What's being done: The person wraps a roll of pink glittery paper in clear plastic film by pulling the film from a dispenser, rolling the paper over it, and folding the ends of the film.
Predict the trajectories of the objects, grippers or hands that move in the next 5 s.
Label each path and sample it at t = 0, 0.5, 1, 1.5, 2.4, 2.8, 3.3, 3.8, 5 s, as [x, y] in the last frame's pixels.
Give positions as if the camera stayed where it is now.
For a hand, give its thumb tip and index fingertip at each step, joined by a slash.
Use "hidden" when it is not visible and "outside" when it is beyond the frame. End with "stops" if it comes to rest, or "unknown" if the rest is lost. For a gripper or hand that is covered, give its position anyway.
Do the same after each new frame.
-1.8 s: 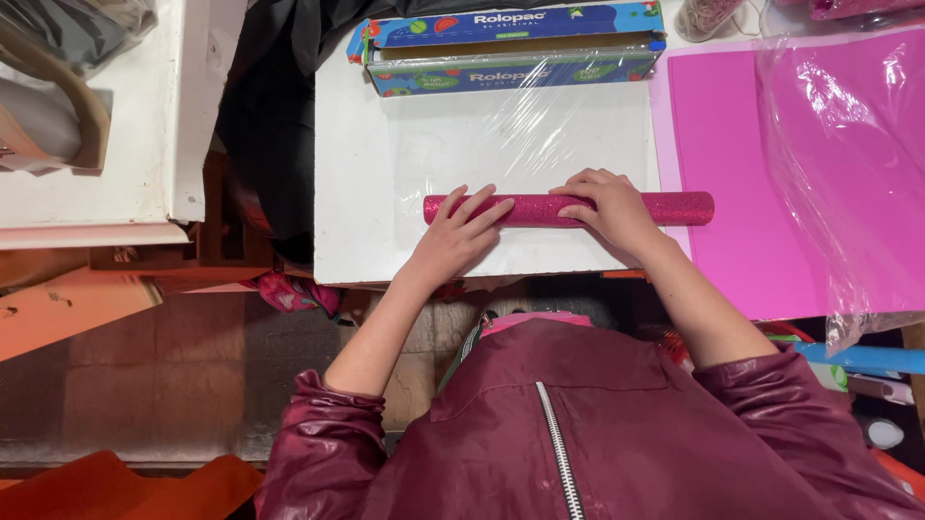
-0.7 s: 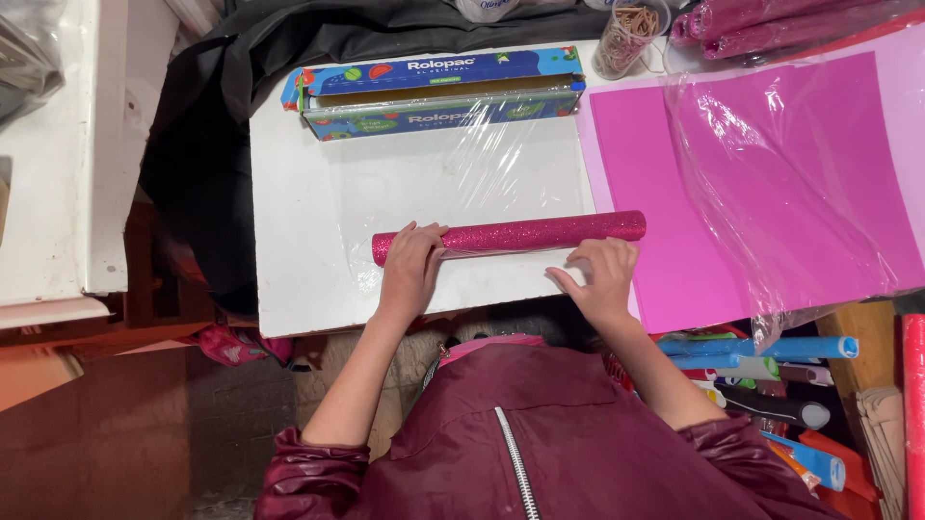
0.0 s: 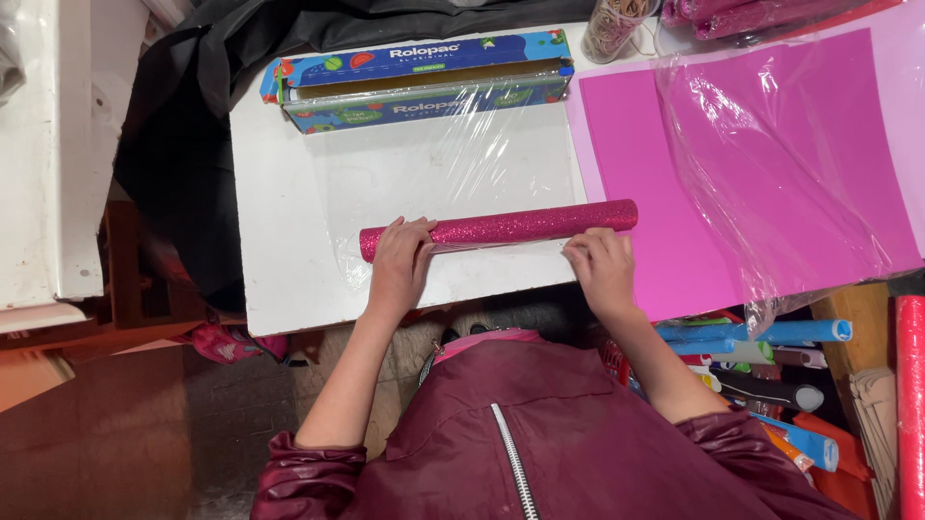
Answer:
left hand: [436, 241]/[431, 245] [434, 241]/[430, 245] [434, 242]/[430, 246] [433, 241]/[430, 246] [433, 241]/[430, 245] [434, 241]/[431, 245] [434, 240]/[431, 244] [433, 236]/[429, 239] [424, 222]/[424, 224]
right hand: [562, 247]/[568, 245] [495, 248]/[498, 240] [530, 246]/[530, 244] [540, 246]/[541, 244] [569, 233]/[568, 232] [547, 249]/[561, 243] [577, 240]/[578, 239] [558, 232]/[566, 218] [494, 231]/[485, 206]

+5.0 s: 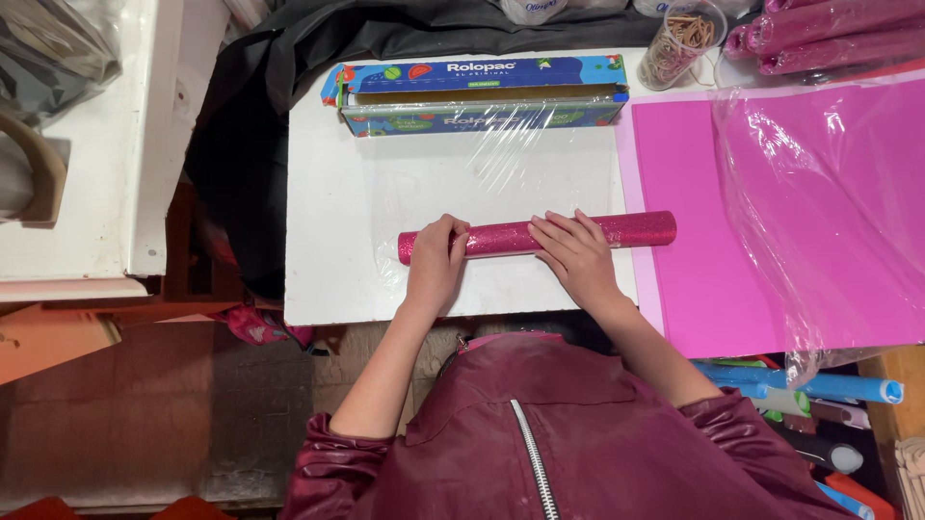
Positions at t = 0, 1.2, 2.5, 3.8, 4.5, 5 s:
pink glittery paper roll: [536, 237] [538, 229] [535, 219] [524, 172] [525, 154] [522, 148]
clear plastic film: [494, 182] [490, 179] [494, 176] [489, 142] [492, 139] [494, 134]
left hand: [466, 235]/[466, 236] [374, 237]/[372, 239] [472, 231]/[466, 209] [480, 201]/[474, 178] [476, 167]/[473, 143] [470, 158]/[472, 137]
right hand: [534, 251]/[527, 225] [528, 242]/[523, 218] [541, 223]/[550, 202] [524, 185]/[537, 165] [529, 169]/[545, 141] [527, 167]/[537, 133]

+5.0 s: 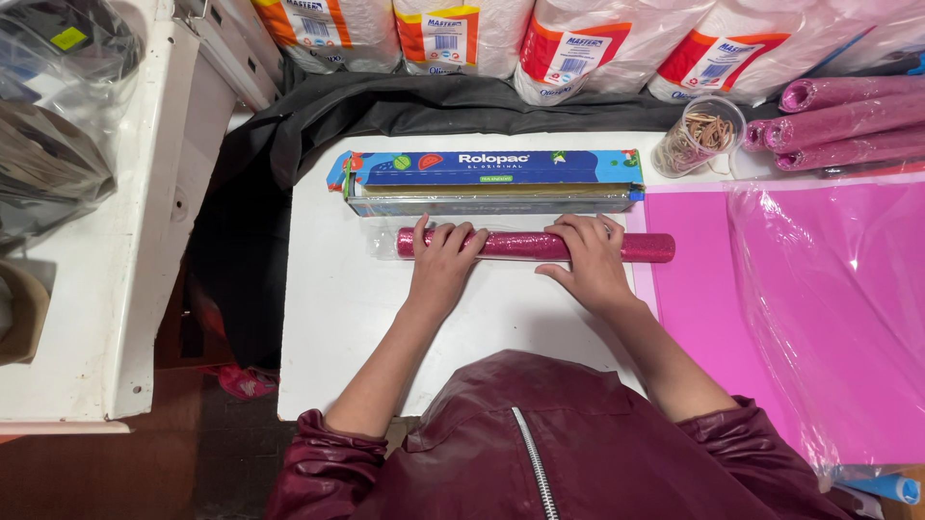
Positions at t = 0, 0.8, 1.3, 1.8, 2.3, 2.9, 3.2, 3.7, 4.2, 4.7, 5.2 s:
pink glittery paper roll: [535, 246] [535, 253] [530, 240] [528, 248] [534, 275] [550, 277] [535, 271] [524, 263] [575, 296] [597, 291] [610, 286]
clear plastic film: [506, 230] [500, 235] [499, 229] [500, 236] [504, 266] [517, 274] [510, 268] [501, 262] [523, 285] [530, 282] [533, 270]
left hand: [480, 252]/[484, 232] [483, 274]/[477, 243] [481, 255]/[471, 233] [472, 252]/[475, 229] [470, 300]/[483, 268] [484, 314]/[501, 276] [469, 309]/[482, 272] [460, 311]/[470, 278] [474, 312]/[494, 279] [474, 315]/[498, 280] [469, 288]/[481, 246]
right hand: [540, 264]/[551, 231] [546, 263]/[551, 236] [543, 260]/[559, 223] [544, 261]/[544, 228] [550, 297]/[549, 274] [542, 284]/[552, 262] [558, 280]/[566, 253] [601, 269]/[601, 216] [555, 312]/[565, 298] [566, 304]/[565, 279] [607, 312]/[592, 284]

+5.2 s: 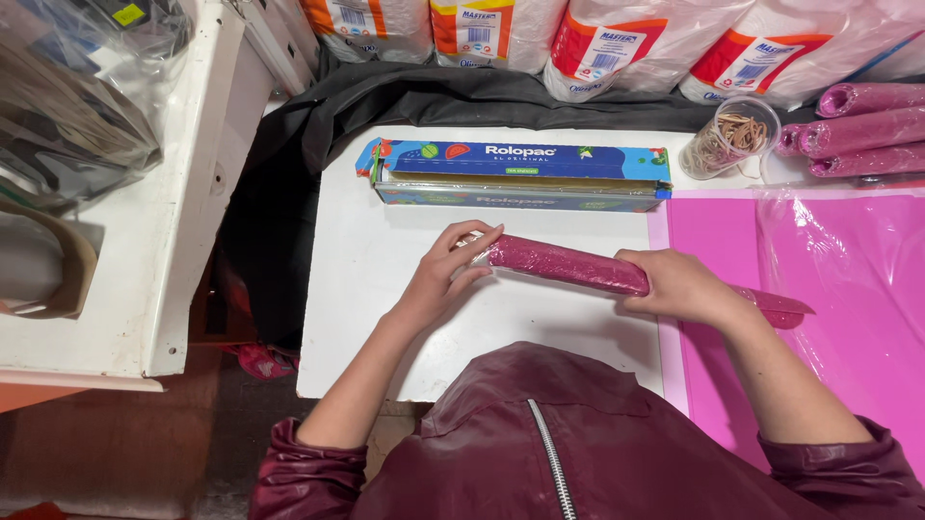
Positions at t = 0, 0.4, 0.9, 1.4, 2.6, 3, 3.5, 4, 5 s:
pink glittery paper roll: [636, 279] [641, 285] [647, 293] [640, 289] [643, 289] [654, 285] [647, 276] [594, 285] [536, 270]
clear plastic film: [558, 260] [557, 266] [561, 275] [564, 273] [571, 282] [577, 281] [571, 272] [547, 278] [530, 259]
left hand: [494, 274]/[508, 233] [483, 259]/[471, 246] [491, 272]/[477, 247] [494, 264]/[493, 259] [502, 280]/[490, 245] [511, 285]/[515, 269] [494, 264]/[515, 243] [530, 305]/[528, 253] [500, 286]/[510, 262]
right hand: [630, 306]/[616, 278] [631, 311]/[617, 287] [637, 318]/[619, 297] [633, 316]/[617, 296] [642, 316]/[616, 282] [629, 310]/[639, 294] [633, 299]/[636, 280] [567, 301]/[564, 279] [631, 269]/[646, 221]

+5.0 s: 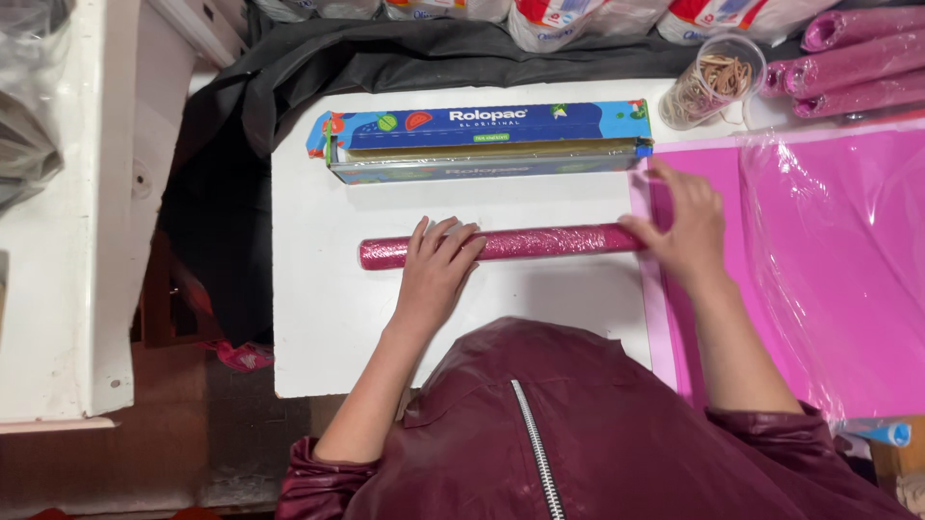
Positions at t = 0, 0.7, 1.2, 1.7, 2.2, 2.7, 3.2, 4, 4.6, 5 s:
clear plastic film: [506, 234] [482, 228] [491, 241] [518, 227] [500, 156] [488, 155] [487, 154] [491, 137] [510, 76] [512, 196]
left hand: [476, 265]/[486, 239] [466, 253]/[476, 241] [475, 252]/[481, 246] [453, 245]/[457, 232] [374, 182]/[374, 164] [353, 182]/[351, 163] [362, 158]/[343, 153] [339, 141]/[340, 148] [297, 62]/[300, 83] [348, 239]/[358, 251]
right hand: [613, 235]/[627, 182] [596, 154]/[597, 138] [428, 170]/[421, 162] [372, 229]/[338, 185] [647, 169]/[644, 150] [636, 171]/[629, 143] [633, 155]/[622, 138] [638, 118]/[667, 116] [726, 28]/[772, 52] [694, 208]/[727, 225]

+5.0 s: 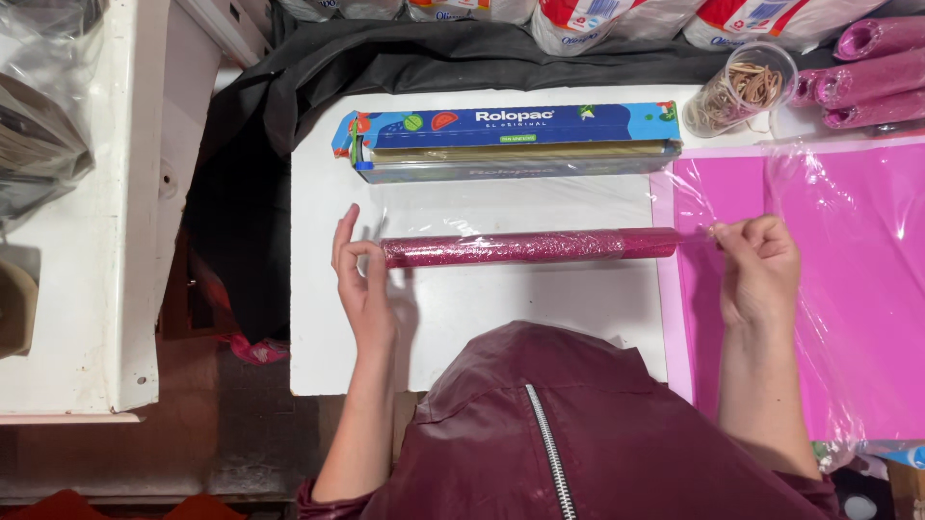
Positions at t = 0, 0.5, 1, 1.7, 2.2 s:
pink glittery paper roll: [529, 247] [500, 237] [488, 240] [486, 245] [459, 242]
clear plastic film: [535, 205] [507, 204] [507, 207] [515, 205] [528, 204]
left hand: [371, 245]/[379, 256] [362, 246]/[365, 253] [364, 246]/[366, 253] [355, 237]/[359, 247] [349, 229]/[353, 240]
right hand: [719, 222]/[754, 240] [648, 233]/[679, 250] [664, 238]/[696, 254] [685, 223]/[708, 239] [736, 218]/[763, 235]

